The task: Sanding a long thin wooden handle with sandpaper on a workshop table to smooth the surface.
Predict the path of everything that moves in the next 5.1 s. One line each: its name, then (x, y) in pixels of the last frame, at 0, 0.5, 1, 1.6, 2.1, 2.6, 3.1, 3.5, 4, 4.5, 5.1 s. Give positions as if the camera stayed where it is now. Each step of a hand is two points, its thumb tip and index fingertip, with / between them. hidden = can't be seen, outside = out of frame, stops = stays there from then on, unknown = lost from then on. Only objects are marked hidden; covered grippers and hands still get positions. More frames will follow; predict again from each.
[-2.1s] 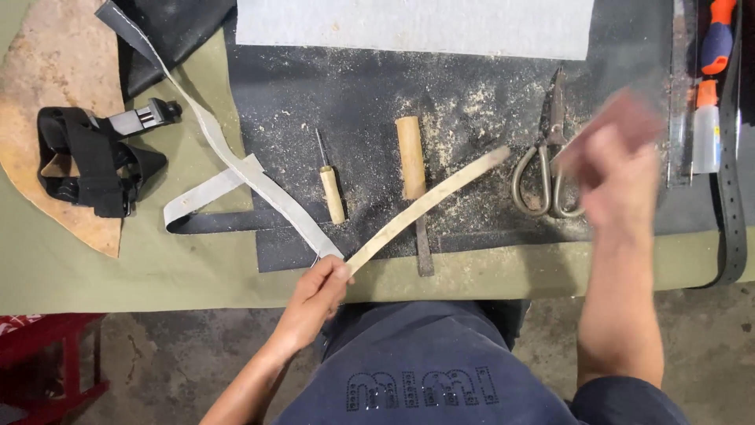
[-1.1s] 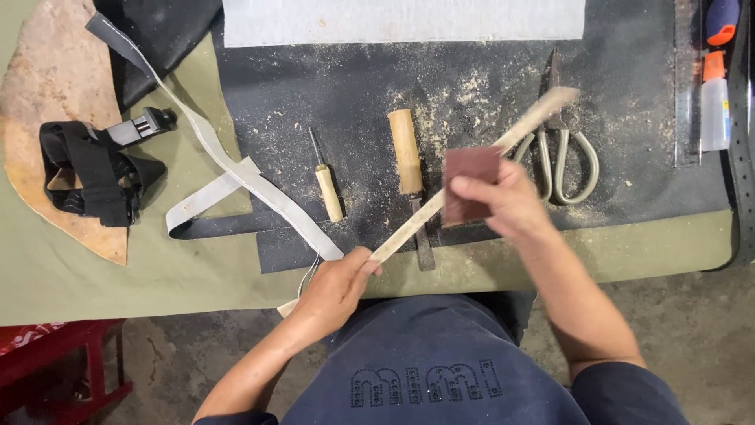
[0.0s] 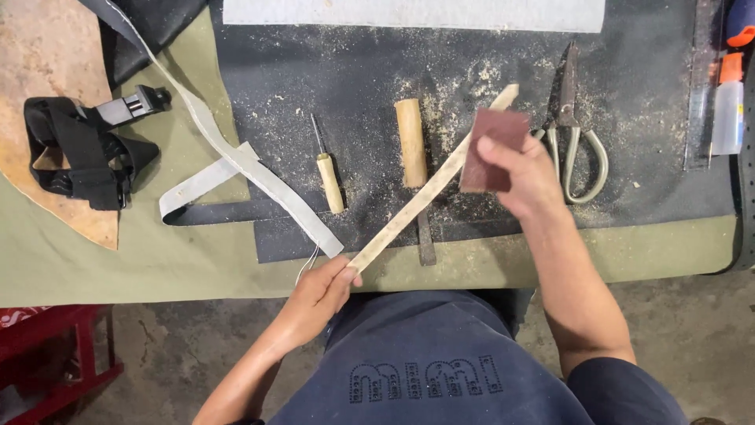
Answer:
long thin pale strip: (423, 197) (418, 163) (411, 176) (404, 174) (408, 177) (410, 171) (437, 103) (444, 96) (413, 158) (406, 180) (408, 177)
reddish-brown sandpaper block: (494, 150) (505, 137) (447, 123) (433, 125) (442, 135) (440, 116) (435, 151) (435, 144) (446, 132) (435, 136) (443, 131)
left hand: (348, 269)/(355, 291) (396, 205)/(404, 219) (397, 193)/(407, 209) stops
right hand: (477, 143)/(482, 123) (488, 123)/(505, 108) (435, 111)/(462, 106) (416, 110)/(448, 101) (424, 123)/(455, 113) (426, 103)/(456, 94) (415, 146)/(455, 137) (419, 132)/(449, 122) (428, 117)/(460, 105) (414, 126)/(451, 117) (428, 120)/(457, 106)

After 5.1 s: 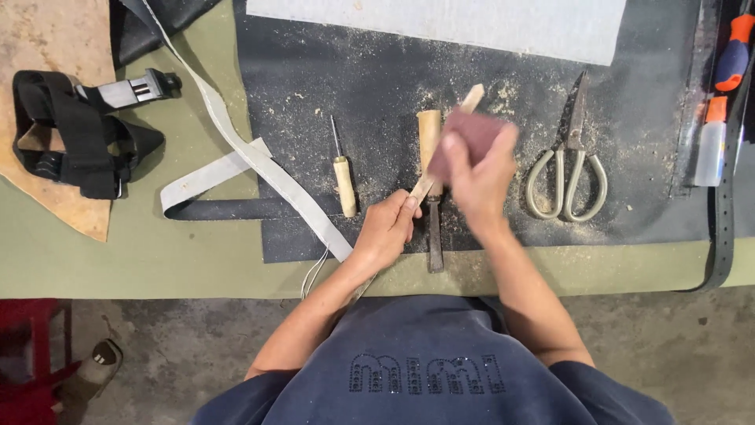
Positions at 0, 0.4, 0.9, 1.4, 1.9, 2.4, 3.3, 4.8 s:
long thin pale strip: (422, 187) (431, 173) (461, 115) (432, 164) (425, 181) (455, 118) (432, 158) (456, 110)
reddish-brown sandpaper block: (467, 146) (479, 123) (456, 161) (471, 150) (465, 140) (450, 170) (520, 117) (449, 162)
right hand: (455, 135)/(482, 124) (471, 114)/(497, 104) (439, 154)/(466, 140) (451, 140)/(481, 127) (455, 126)/(480, 117) (443, 162)/(469, 153) (506, 106)/(545, 96) (436, 153)/(461, 141)

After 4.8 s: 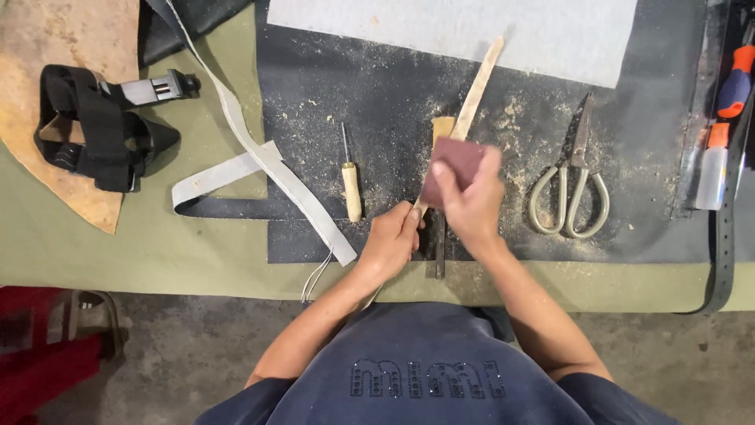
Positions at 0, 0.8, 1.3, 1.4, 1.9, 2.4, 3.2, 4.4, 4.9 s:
long thin pale strip: (462, 124) (441, 179) (461, 131) (475, 116) (469, 121) (466, 117) (466, 97) (464, 123) (468, 105)
reddish-brown sandpaper block: (454, 174) (477, 133) (446, 186) (467, 158) (460, 167) (464, 160) (462, 140) (447, 175) (465, 150)
right hand: (441, 165)/(466, 154) (463, 123)/(494, 118) (431, 179)/(459, 173) (446, 144)/(478, 139) (443, 157)/(475, 150) (448, 147)/(480, 141) (448, 130)/(477, 127) (430, 165)/(459, 158) (449, 137)/(481, 131)

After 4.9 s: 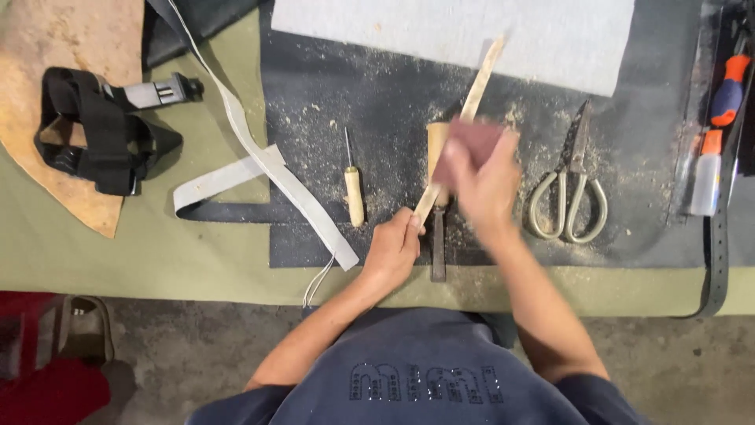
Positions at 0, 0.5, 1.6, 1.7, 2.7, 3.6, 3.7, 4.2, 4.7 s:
long thin pale strip: (470, 111) (469, 117) (481, 105) (473, 117) (471, 110) (476, 97) (467, 111) (471, 116) (469, 104)
reddish-brown sandpaper block: (467, 155) (470, 162) (479, 151) (473, 164) (458, 170) (467, 138) (455, 158) (449, 172) (458, 159)
left hand: (415, 218)/(422, 235) (416, 218)/(425, 235) (411, 230)/(419, 241) (408, 232)/(416, 244) (409, 227)/(416, 243) (405, 233)/(414, 250) stops
right hand: (452, 142)/(483, 136) (452, 149)/(484, 144) (460, 148)/(492, 141) (460, 153)/(485, 145) (429, 159)/(460, 155) (456, 122)/(487, 129) (434, 140)/(474, 139) (429, 161)/(463, 160) (439, 145)/(474, 145)

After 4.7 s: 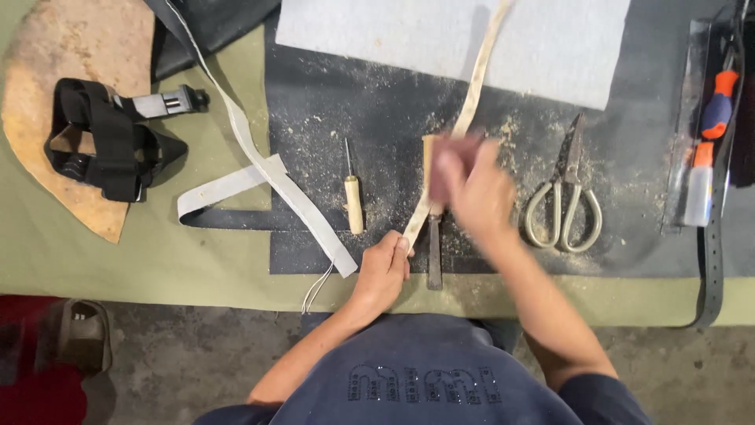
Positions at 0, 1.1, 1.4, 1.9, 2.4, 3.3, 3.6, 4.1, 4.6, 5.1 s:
long thin pale strip: (466, 117) (421, 117) (457, 109) (462, 93) (462, 97) (462, 106) (460, 105) (462, 86) (467, 93) (478, 99)
reddish-brown sandpaper block: (455, 170) (450, 186) (495, 156) (462, 153) (433, 181) (493, 118) (481, 133) (462, 140) (440, 171) (496, 124)
left hand: (403, 241)/(411, 260) (401, 240)/(410, 257) (404, 234)/(415, 253) (408, 221)/(418, 237) (410, 219)/(419, 235) (410, 223)/(418, 239) (410, 222)/(418, 238) (408, 215)/(417, 231) stops
right hand: (437, 156)/(472, 156) (430, 177)/(464, 174) (489, 132)/(506, 142) (436, 130)/(464, 143) (405, 173)/(438, 176) (482, 101)/(504, 114) (464, 114)/(491, 127) (447, 118)/(465, 134) (421, 157)/(449, 165) (492, 108)/(511, 126)

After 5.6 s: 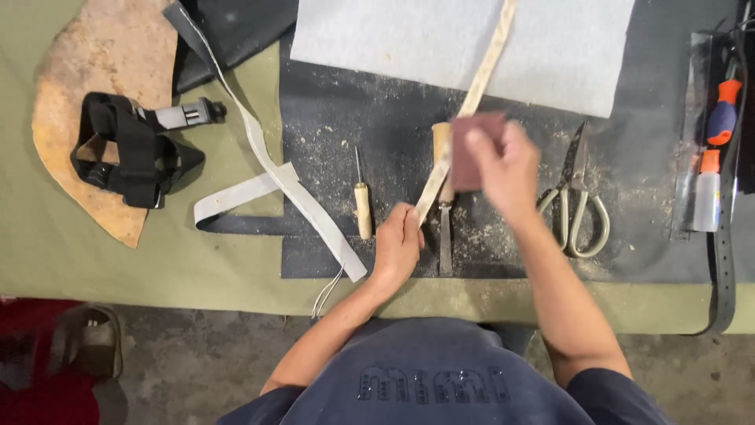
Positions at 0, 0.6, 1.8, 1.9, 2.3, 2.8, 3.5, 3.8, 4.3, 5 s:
long thin pale strip: (475, 94) (507, 70) (480, 102) (477, 87) (483, 82) (473, 81) (475, 97) (467, 92) (469, 92) (472, 99)
reddish-brown sandpaper block: (478, 151) (485, 129) (473, 147) (484, 130) (467, 131) (464, 128) (454, 165) (441, 170) (473, 132) (453, 153)
left hand: (411, 212)/(422, 228) (425, 214)/(431, 229) (417, 217)/(418, 236) (413, 220)/(416, 240) (399, 224)/(406, 241) (425, 202)/(423, 220) (418, 214)/(422, 234) stops
right hand: (459, 131)/(476, 141) (483, 109)/(501, 130) (455, 124)/(474, 137) (473, 108)/(489, 121) (453, 112)/(476, 127) (447, 111)/(477, 125) (435, 151)/(463, 160) (428, 160)/(454, 165) (462, 113)/(481, 124) (437, 138)/(461, 147)

